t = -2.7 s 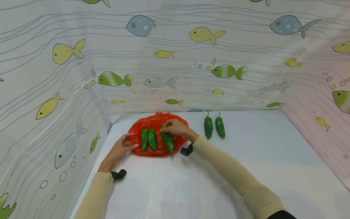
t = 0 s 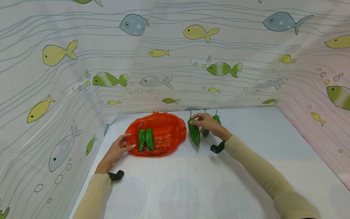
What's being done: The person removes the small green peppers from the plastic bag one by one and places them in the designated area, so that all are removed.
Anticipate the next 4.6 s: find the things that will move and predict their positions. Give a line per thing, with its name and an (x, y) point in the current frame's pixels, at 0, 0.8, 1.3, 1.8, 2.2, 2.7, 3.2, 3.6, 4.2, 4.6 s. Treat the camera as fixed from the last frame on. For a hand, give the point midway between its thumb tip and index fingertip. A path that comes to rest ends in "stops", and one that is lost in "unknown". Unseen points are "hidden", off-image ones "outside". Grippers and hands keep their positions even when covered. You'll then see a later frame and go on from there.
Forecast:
green pepper: (195, 133) (202, 131) (207, 129) (215, 128) (220, 128) (226, 127) stops
right hand: (188, 121) (197, 119) (203, 116) (211, 115) (216, 116) (222, 115) stops

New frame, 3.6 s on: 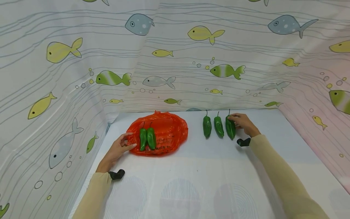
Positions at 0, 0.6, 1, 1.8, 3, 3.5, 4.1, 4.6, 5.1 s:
right hand: (227, 117) (226, 118) (226, 118) (229, 116) (207, 113) (193, 116) (179, 121) (169, 125) (160, 127)

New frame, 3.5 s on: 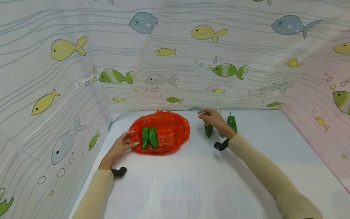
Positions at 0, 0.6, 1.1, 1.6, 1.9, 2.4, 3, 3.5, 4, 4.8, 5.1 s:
right hand: (195, 115) (181, 120) (171, 124) (163, 126) (159, 127) (154, 130) (150, 131) (149, 133) (147, 133) (149, 128) (149, 129)

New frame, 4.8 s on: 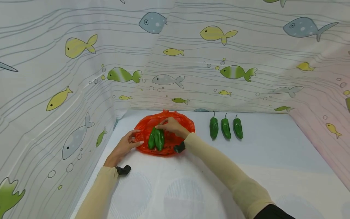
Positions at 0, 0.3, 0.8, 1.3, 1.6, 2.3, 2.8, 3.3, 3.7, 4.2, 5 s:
green pepper: (160, 139) (161, 139) (166, 140) (169, 139) (171, 139) (178, 137) (186, 136) (193, 135) (199, 136) (206, 137) (222, 138)
right hand: (154, 128) (154, 129) (157, 130) (160, 128) (162, 127) (170, 125) (179, 124) (186, 122) (192, 123) (200, 124) (218, 124)

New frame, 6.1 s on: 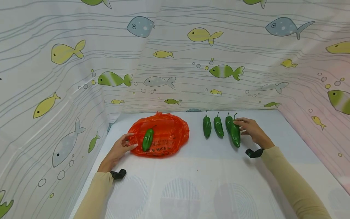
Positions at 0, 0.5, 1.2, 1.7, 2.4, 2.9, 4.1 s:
green pepper: (235, 134) (241, 130) (240, 127) stops
right hand: (232, 121) (238, 119) (238, 117) (238, 117) (238, 117) (240, 115) (216, 112)

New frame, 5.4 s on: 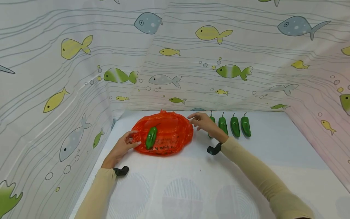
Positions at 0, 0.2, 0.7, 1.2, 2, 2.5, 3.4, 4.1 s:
right hand: (186, 120) (180, 121) (168, 126) (159, 127) (154, 129) (149, 131) stops

